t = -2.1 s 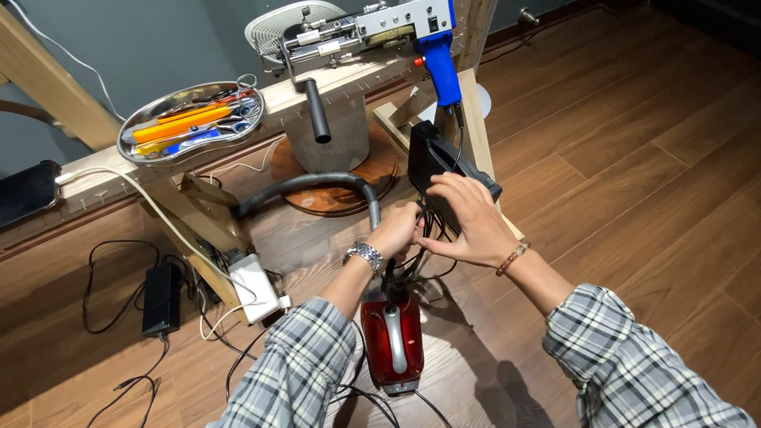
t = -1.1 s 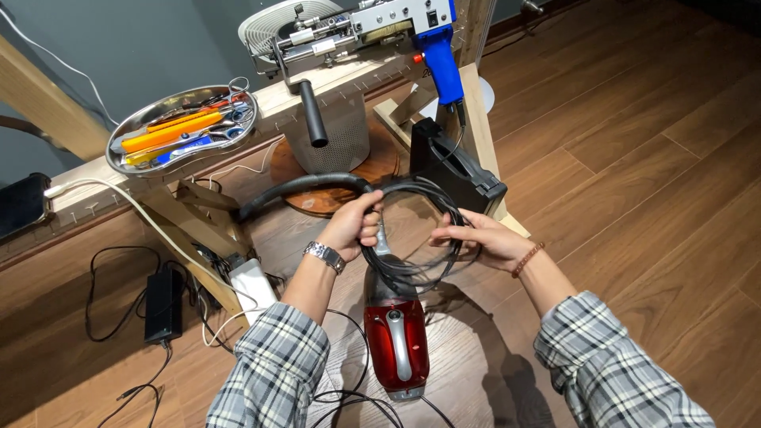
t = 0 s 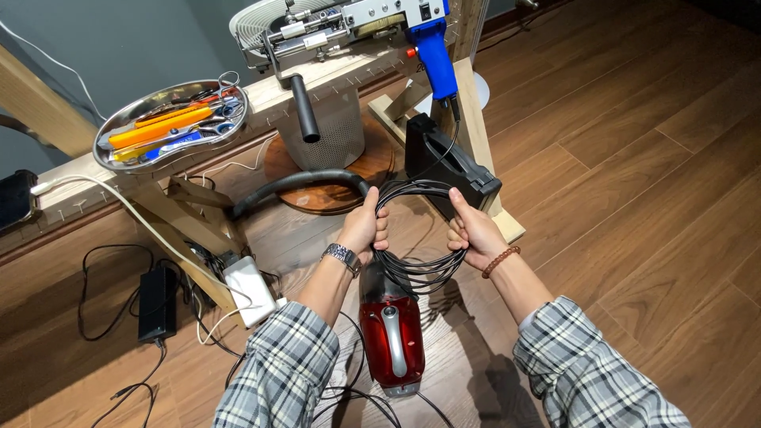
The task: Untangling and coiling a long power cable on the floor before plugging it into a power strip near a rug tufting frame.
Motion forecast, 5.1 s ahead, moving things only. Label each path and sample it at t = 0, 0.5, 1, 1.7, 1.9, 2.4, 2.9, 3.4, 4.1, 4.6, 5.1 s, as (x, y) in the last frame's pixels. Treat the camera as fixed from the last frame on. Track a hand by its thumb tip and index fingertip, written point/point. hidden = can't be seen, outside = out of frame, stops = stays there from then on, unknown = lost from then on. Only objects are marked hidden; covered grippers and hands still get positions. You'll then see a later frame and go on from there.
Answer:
coiled black cable: (419, 233) (394, 226) (353, 169) (388, 87) (413, 39) outside (405, 42) (393, 39) outside outside (403, 2)
left hand: (375, 185)/(383, 213) (387, 170)/(382, 209) (334, 165)/(328, 147) (366, 58)/(368, 65) (384, 22)/(377, 26) outside outside/(410, 20) (394, 35)/(398, 30) outside outside outside
right hand: (450, 188)/(461, 224) (410, 205)/(434, 147) (383, 133)/(381, 134) (403, 50)/(414, 63) outside/(442, 23) (467, 9)/(487, 32) (397, 123)/(413, 143) (387, 48)/outside outside outside outside

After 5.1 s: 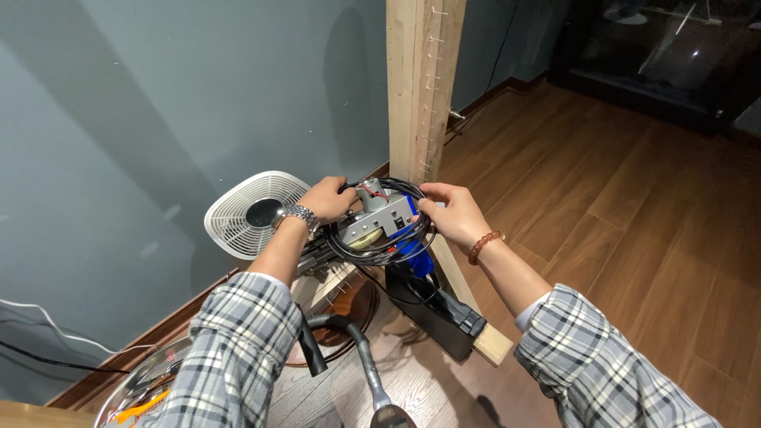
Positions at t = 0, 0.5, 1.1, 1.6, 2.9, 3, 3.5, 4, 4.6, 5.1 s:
coiled black cable: (379, 222) (387, 229) (385, 227) (386, 239) stops
blue and silver tufting gun: (373, 222) (373, 222) (375, 227) (371, 228) (368, 236) (367, 236) (370, 233) (365, 236) stops
left hand: (352, 189)/(343, 179) (360, 195)/(345, 176) (347, 192)/(348, 183) (274, 226)/(275, 214) (252, 257)/(253, 255) (255, 259)/(255, 255) (269, 275)/(265, 271) (261, 284)/(258, 281) (250, 263)/(262, 256) (260, 262)/(277, 254)
right hand: (415, 203)/(415, 188) (440, 198)/(433, 211) (397, 262)/(397, 234) (383, 271)/(381, 250) (389, 278)/(394, 278) (388, 279)/(393, 280) (387, 276)/(389, 270) (385, 282)/(384, 271) (395, 286)/(388, 268) (414, 296)/(405, 278)

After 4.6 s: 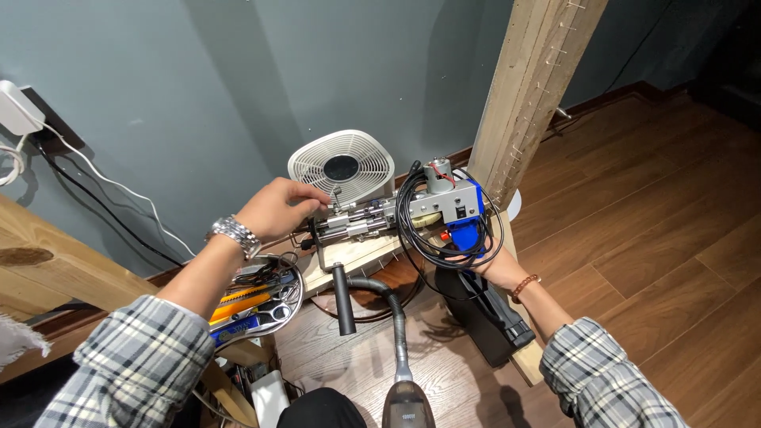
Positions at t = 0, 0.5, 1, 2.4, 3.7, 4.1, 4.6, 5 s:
left hand: (317, 204)/(329, 202) (327, 205)/(342, 202) (367, 275)/(358, 252) (394, 295)/(363, 252) (328, 246)/(327, 242) (194, 284)/(193, 287) (168, 346)/(164, 333) (143, 372)/(143, 368)
right hand: (445, 268)/(443, 249) (462, 283)/(457, 263) (507, 266)/(498, 237) (519, 230)/(503, 193) (400, 258)/(382, 244) (348, 292)/(340, 280) (297, 291)/(300, 276) (292, 282)/(304, 267)

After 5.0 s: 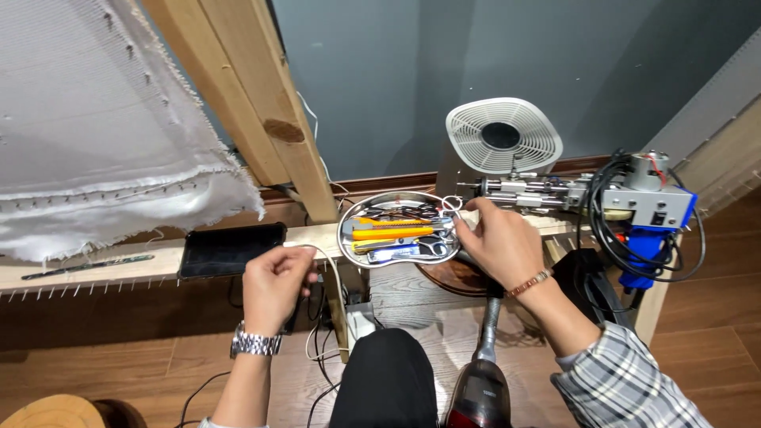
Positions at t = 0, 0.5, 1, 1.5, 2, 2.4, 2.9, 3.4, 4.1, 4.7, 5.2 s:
black power adapter brick: hidden (286, 301) (286, 301) (286, 301) (286, 301) (286, 301) (289, 291) (271, 300) (225, 350) stops
white rectangular power bank: (360, 321) (360, 321) (360, 321) (357, 332) (363, 334) (363, 339) (335, 329) stops
left hand: (315, 257)/(313, 253) (325, 313)/(324, 331) (313, 344)/(309, 356) (296, 386)/(295, 396) (294, 387)/(290, 388) (298, 341)/(295, 340) (296, 317)/(272, 301) (264, 338)/(275, 308) (282, 331)/(288, 331) (319, 325)/(310, 313) (324, 316)/(311, 315)
right hand: (457, 225)/(465, 216) (393, 322)/(404, 324) (382, 309)/(391, 307) (355, 334)/(366, 336) (352, 343)/(373, 335) (360, 318)/(375, 322) (405, 344)/(412, 339) unknown

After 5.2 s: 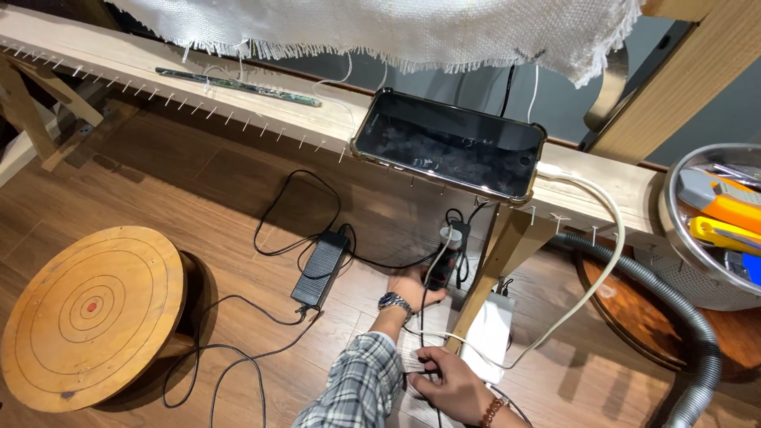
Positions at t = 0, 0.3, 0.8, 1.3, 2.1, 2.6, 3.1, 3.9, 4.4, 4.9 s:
black power strip: (445, 257) (415, 261) (402, 271) stops
left hand: (448, 291)/(425, 279) (419, 296)/(402, 288) (404, 311)/(388, 275) (406, 313)/(393, 278) (408, 312)/(394, 277) (409, 314)/(394, 277) (412, 313)/(398, 279) (397, 308)/(378, 270) (342, 272)/(348, 276) (302, 349)/(308, 372)
right hand: (409, 374)/(416, 354) (413, 330)/(407, 314) (407, 285)/(408, 279) (406, 287)/(411, 290) (405, 288)/(407, 285) (407, 287)/(411, 286) (405, 287)/(412, 293) (409, 293)/(403, 284) (417, 406)/(410, 411) (500, 375)/(507, 363)

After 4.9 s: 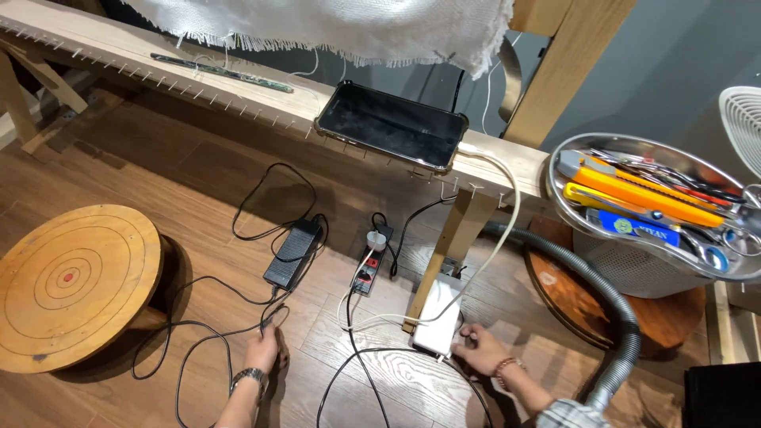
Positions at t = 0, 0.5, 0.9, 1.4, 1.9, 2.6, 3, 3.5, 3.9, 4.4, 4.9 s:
small white charger plug: hidden (502, 327) (540, 306) (480, 342) (467, 351) (524, 309) (485, 268) (432, 245) (397, 230) (358, 209) (361, 235)
left hand: (273, 323)/(277, 345) (302, 325)/(282, 346) (438, 378)/(412, 339) (450, 347)/(423, 323) (416, 333)/(428, 333) (424, 336)/(422, 346) (402, 331)/(394, 350) (435, 250)/(426, 250) (408, 214)/(400, 224) (369, 214)/(353, 206) (376, 236)/(367, 234)
right hand: (451, 347)/(459, 338) (489, 327)/(490, 333) (523, 299)/(524, 297) (471, 318)/(466, 319) (456, 326)/(456, 323) (508, 314)/(521, 304) (470, 273)/(481, 260) (457, 265)/(450, 264) (480, 277)/(480, 280) (444, 305)/(460, 308) (458, 273)/(463, 276)

